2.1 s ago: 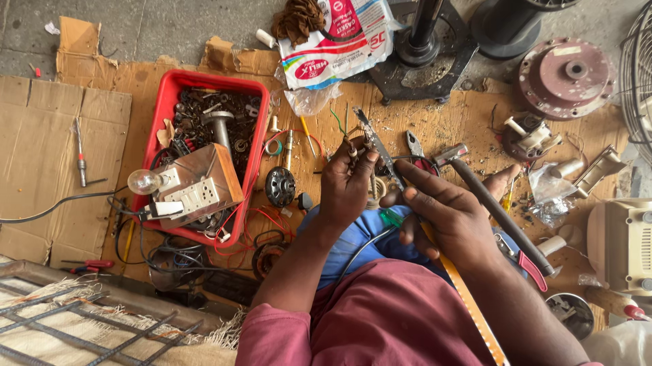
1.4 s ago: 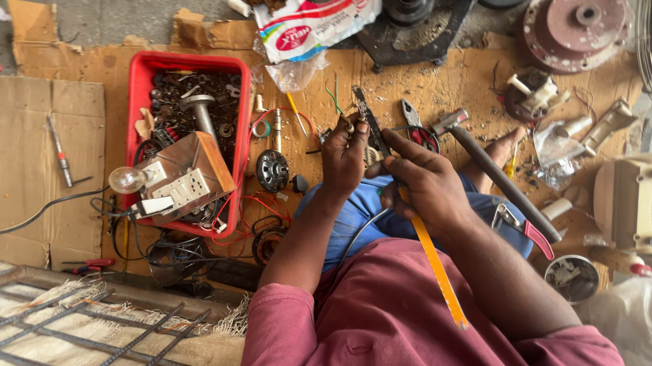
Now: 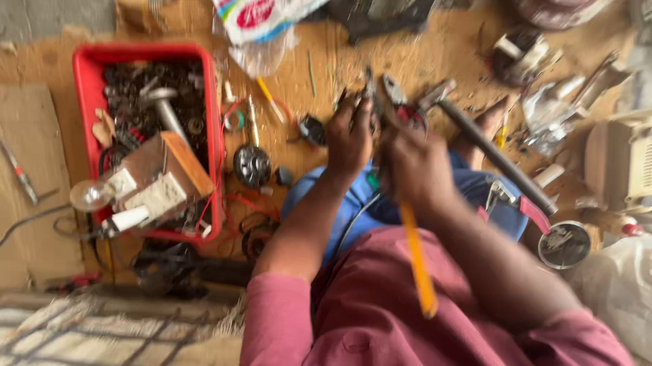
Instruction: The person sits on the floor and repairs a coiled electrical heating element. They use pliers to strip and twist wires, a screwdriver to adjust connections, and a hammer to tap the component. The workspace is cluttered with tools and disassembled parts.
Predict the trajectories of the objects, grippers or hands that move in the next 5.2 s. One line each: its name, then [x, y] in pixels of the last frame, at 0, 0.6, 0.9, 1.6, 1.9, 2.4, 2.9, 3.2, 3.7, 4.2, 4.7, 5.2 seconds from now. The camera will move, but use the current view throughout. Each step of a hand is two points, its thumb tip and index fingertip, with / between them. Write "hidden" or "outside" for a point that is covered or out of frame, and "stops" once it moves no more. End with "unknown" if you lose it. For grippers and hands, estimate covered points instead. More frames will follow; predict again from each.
coiled metal heating element: [362, 117] [369, 118] [378, 117] [325, 129] [329, 154] [334, 178] [331, 206] [324, 217] [319, 221] [318, 218] [334, 185] [348, 176]
orange hacksaw blade: [403, 201] [393, 175] [404, 169] [496, 235] [485, 210] [487, 205] [486, 203] [483, 202] [482, 203] [480, 201] [479, 202] [481, 188]
left hand: [374, 102]/[377, 104] [365, 95]/[367, 96] [382, 97]/[382, 98] [320, 74]/[332, 73] [309, 85]/[323, 83] [312, 97]/[331, 96] [297, 108]/[324, 123] [294, 122]/[317, 134] [289, 123]/[306, 138] [286, 116]/[305, 137] [329, 147]/[328, 133] [369, 140]/[362, 131]
right hand: [387, 143]/[388, 133] [387, 126]/[376, 112] [396, 139]/[391, 131] [461, 151]/[449, 131] [458, 151]/[448, 131] [463, 157]/[451, 138] [460, 155]/[447, 135] [457, 154]/[444, 136] [455, 157]/[444, 137] [455, 156]/[442, 135] [463, 155]/[449, 120] [470, 146]/[465, 105]

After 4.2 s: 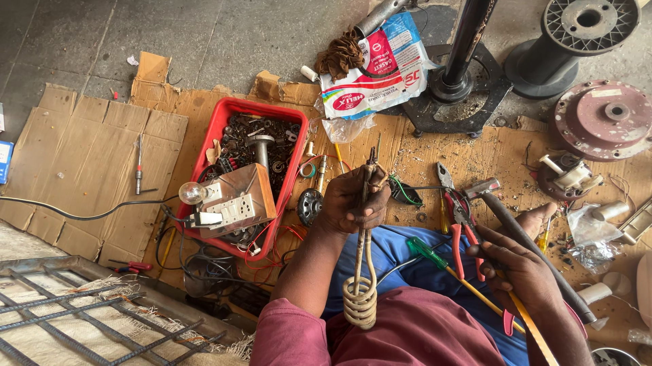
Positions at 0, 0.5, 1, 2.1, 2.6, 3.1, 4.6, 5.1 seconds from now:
coiled metal heating element: [364, 252] [383, 229] [395, 227] [438, 205] [452, 215] [451, 204] [433, 202] [446, 191]
orange hacksaw blade: [511, 295] [509, 289] [510, 269] [516, 294] [529, 297] [526, 306] [483, 261] [472, 256]
left hand: [361, 170]/[371, 186] [387, 198]/[388, 189] [418, 203]/[413, 195] [450, 201]/[454, 195] [464, 209]/[474, 200] [458, 198]/[461, 184] [459, 185]/[463, 177] [463, 184]/[466, 178]
right hand: [490, 245]/[481, 227] [497, 240]/[487, 211] [502, 229]/[502, 198] [503, 236]/[490, 209] [515, 240]/[503, 214] [520, 250]/[514, 219] [486, 212]/[479, 190] [482, 204]/[476, 185]

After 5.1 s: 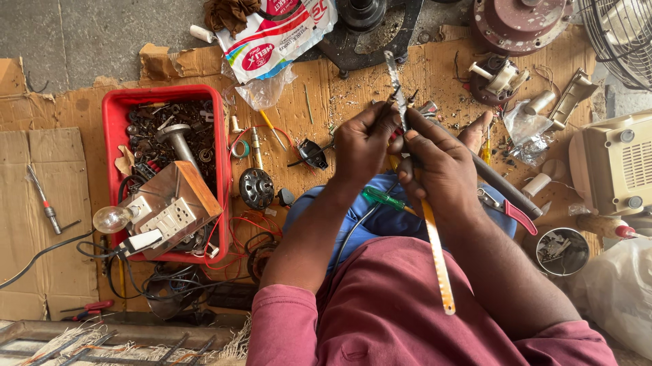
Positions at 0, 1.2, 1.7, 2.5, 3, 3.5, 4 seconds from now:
coiled metal heating element: [382, 127] [392, 136] [380, 167] [388, 158] [402, 134] [393, 121] [367, 162]
orange hacksaw blade: [421, 188] [440, 190] [447, 178] [438, 178] [434, 184] [432, 197] [424, 206]
left hand: [397, 114]/[399, 107] [414, 115]/[418, 111] [425, 122]/[425, 116] [423, 109]/[412, 122] [406, 105]/[403, 104] [411, 105]/[396, 122] [404, 105]/[404, 110]
right hand: [417, 132]/[409, 112] [436, 124]/[428, 120] [443, 135]/[435, 132] [437, 126]/[435, 118] [433, 137]/[427, 121] [431, 141]/[423, 127] [426, 137]/[417, 136]

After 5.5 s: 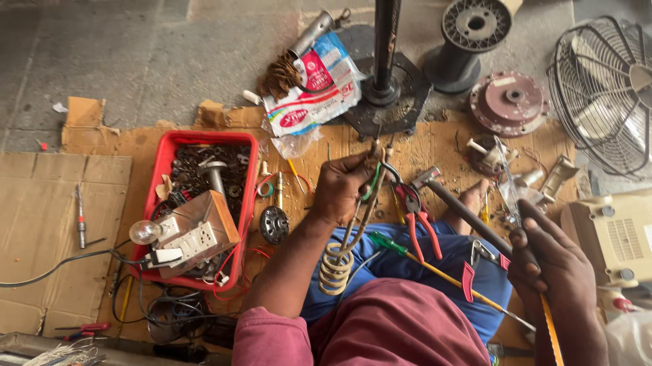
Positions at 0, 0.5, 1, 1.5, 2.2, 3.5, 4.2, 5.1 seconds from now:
coiled metal heating element: [351, 229] [347, 228] [346, 238] [345, 241] [345, 250] [353, 229] [371, 220] [387, 214]
orange hacksaw blade: [538, 285] [528, 269] [518, 265] [506, 263] [499, 271] [468, 276] [445, 265] [445, 265]
left hand: [374, 162]/[384, 157] [370, 169]/[380, 162] [361, 174]/[384, 179] [356, 176]/[380, 183] [352, 173]/[370, 182] [375, 196]/[373, 188] [391, 213]/[377, 208] [403, 212]/[386, 216]
right hand: [535, 227]/[521, 204] [527, 224]/[515, 203] [518, 227]/[507, 206] [507, 228]/[496, 208] [494, 232]/[487, 213] [456, 252]/[454, 243] [411, 209]/[411, 197] [419, 199]/[413, 205]

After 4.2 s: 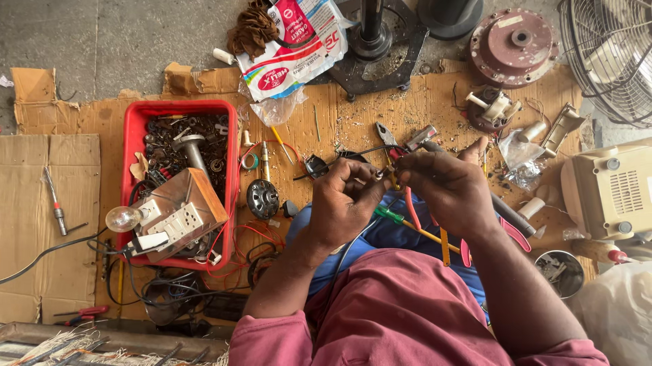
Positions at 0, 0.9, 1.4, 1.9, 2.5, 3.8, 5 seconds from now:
coiled metal heating element: [365, 191] [382, 183] [387, 181] [395, 178] [397, 178] [378, 199] [372, 197]
left hand: [386, 182]/[370, 177] [399, 179]/[381, 185] [398, 176]/[391, 178] [409, 176]/[399, 178] [411, 178]/[399, 180] [398, 187]/[393, 184] [396, 181]/[387, 183]
right hand: [407, 176]/[406, 162] [416, 164]/[409, 171] [420, 167]/[409, 169] [420, 175]/[423, 169] [431, 176]/[437, 172] [418, 173]/[409, 177] [413, 178]/[420, 177]

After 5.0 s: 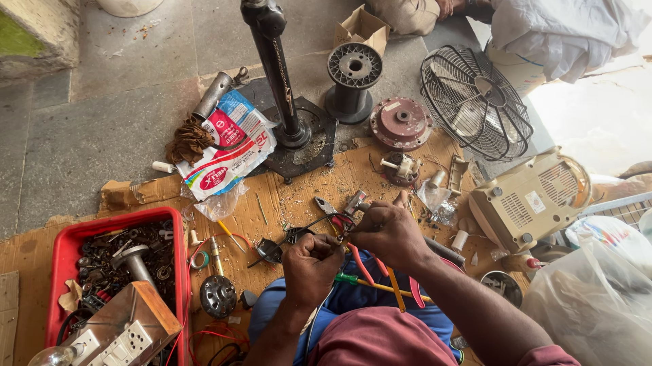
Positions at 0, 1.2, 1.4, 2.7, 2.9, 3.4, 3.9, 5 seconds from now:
coiled metal heating element: [324, 266] [338, 250] [331, 255] [309, 273] [305, 275] [306, 277] [307, 275] [322, 256]
left hand: [341, 245]/[334, 249] [347, 247]/[341, 248] [345, 250]/[340, 248] [327, 244]/[321, 241] [325, 247]/[317, 241] [323, 253]/[317, 249] [323, 247]/[317, 245] [330, 251]/[325, 249]
right hand: [354, 239]/[360, 238] [363, 246]/[359, 239] [360, 260]/[352, 252] [341, 248]/[343, 242] [333, 252]/[334, 249] [340, 248]/[337, 241] [340, 237]/[333, 238] [353, 231]/[347, 240]

